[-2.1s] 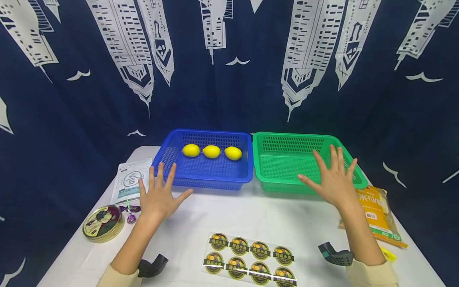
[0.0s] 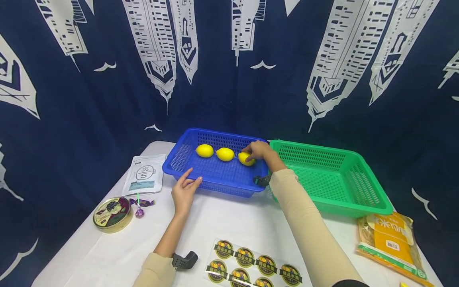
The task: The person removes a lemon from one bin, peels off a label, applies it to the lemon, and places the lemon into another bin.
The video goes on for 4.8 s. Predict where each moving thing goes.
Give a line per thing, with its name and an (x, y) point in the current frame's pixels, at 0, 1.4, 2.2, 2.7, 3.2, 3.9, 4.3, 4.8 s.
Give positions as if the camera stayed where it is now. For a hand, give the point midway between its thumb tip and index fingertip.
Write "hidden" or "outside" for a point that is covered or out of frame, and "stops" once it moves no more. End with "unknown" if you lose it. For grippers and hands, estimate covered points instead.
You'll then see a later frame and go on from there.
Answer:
yellow lemon: (246, 159) (256, 163) (269, 228) (269, 229) (271, 228) (273, 214) stops
left hand: (202, 173) (204, 174) (203, 175) (200, 182) (229, 233) (229, 244) (228, 240) (228, 235)
right hand: (249, 156) (257, 166) (271, 227) (270, 226) (269, 225) (238, 240) stops

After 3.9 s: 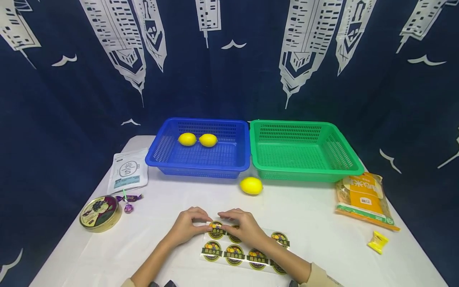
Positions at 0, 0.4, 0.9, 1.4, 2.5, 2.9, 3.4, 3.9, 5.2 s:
yellow lemon: (251, 186) (251, 186) (251, 186) (251, 186) (262, 190) (264, 190) (257, 201) (247, 207) (246, 206)
round black and gold sticker: (217, 230) (217, 227) (216, 227) (240, 232) (270, 218) (270, 217) (272, 215) (254, 212) (250, 208)
left hand: (217, 225) (216, 221) (215, 217) (221, 216) (261, 189) (266, 190) (260, 201) (254, 207) (250, 207)
right hand: (225, 220) (224, 219) (226, 221) (251, 225) (281, 215) (281, 214) (283, 212) (263, 206) (257, 200)

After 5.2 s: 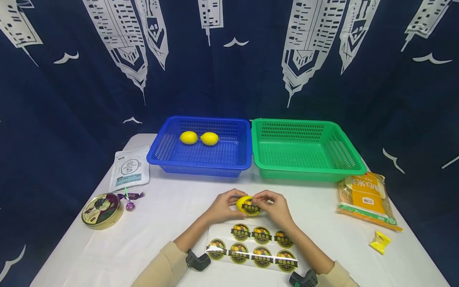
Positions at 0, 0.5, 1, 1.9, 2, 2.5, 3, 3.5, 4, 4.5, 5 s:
yellow lemon: (247, 206) (247, 206) (248, 205) (248, 205) (248, 205) (248, 205) (248, 206) (249, 205) (248, 205) (250, 207) (288, 141)
round black and gold sticker: (251, 207) (249, 207) (250, 206) (251, 206) (252, 207) (251, 207) (249, 209) (250, 206) (249, 207) (249, 208) (288, 142)
left hand: (251, 206) (251, 206) (250, 206) (250, 204) (250, 203) (250, 202) (249, 203) (250, 202) (255, 208) (256, 206) (293, 144)
right hand: (258, 200) (257, 200) (258, 198) (255, 205) (255, 205) (255, 206) (258, 201) (260, 201) (259, 203) (297, 181) (332, 169)

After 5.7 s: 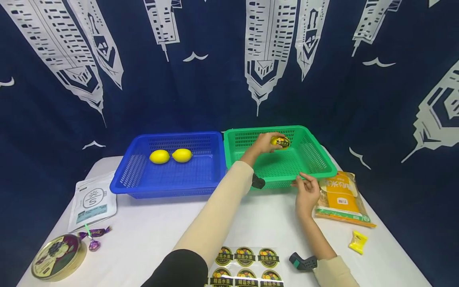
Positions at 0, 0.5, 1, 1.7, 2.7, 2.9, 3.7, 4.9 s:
yellow lemon: (280, 143) (277, 158) stops
yellow lemon: (182, 155) (182, 155) (182, 155) (182, 155) (182, 155) (178, 156) (178, 159) (219, 192)
round black and gold sticker: (283, 142) (278, 156) (275, 155) stops
left hand: (289, 142) (285, 156) (269, 148) (138, 183) (147, 185) stops
right hand: (304, 175) (304, 176) (304, 175) (246, 135) (181, 147) (183, 151) (181, 157) (222, 191)

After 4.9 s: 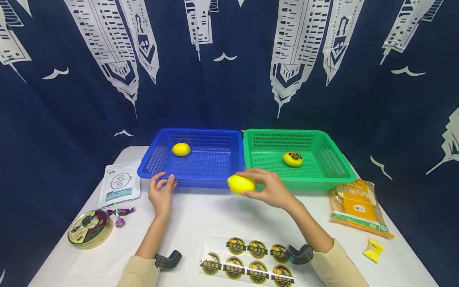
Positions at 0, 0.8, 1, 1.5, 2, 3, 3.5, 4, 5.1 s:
yellow lemon: (241, 184) (243, 217) (244, 216) (246, 202) (246, 202) (244, 208) stops
round black and gold sticker: (236, 246) (236, 246) (236, 246) (236, 246) (236, 241) (259, 229) (252, 216) (246, 213) (245, 213)
left hand: (174, 174) (182, 182) (212, 210) (226, 236) (225, 233) (246, 206) (248, 211) stops
right hand: (244, 184) (245, 215) (246, 214) (247, 224) (243, 233) (268, 224) (261, 210) (252, 206) (250, 211)

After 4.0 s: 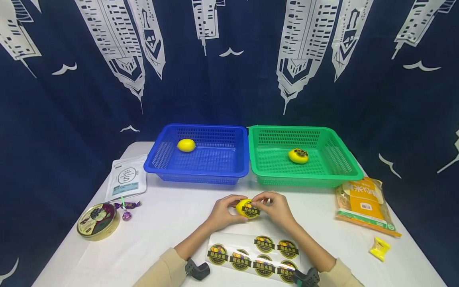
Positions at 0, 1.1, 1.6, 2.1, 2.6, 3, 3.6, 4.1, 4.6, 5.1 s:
yellow lemon: (247, 209) (247, 208) (248, 208) (248, 209) (248, 208) (248, 209) (248, 208) (247, 208) (276, 150) (302, 155)
round black and gold sticker: (251, 210) (250, 210) (251, 210) (248, 212) (249, 210) (248, 209) (248, 210) (248, 209) (275, 151) (302, 153)
left hand: (252, 209) (251, 209) (251, 205) (250, 206) (252, 208) (254, 209) (255, 210) (253, 208) (282, 152) (311, 154)
right hand: (257, 203) (255, 208) (255, 210) (257, 205) (258, 204) (258, 205) (258, 204) (271, 199) (332, 173) (333, 173)

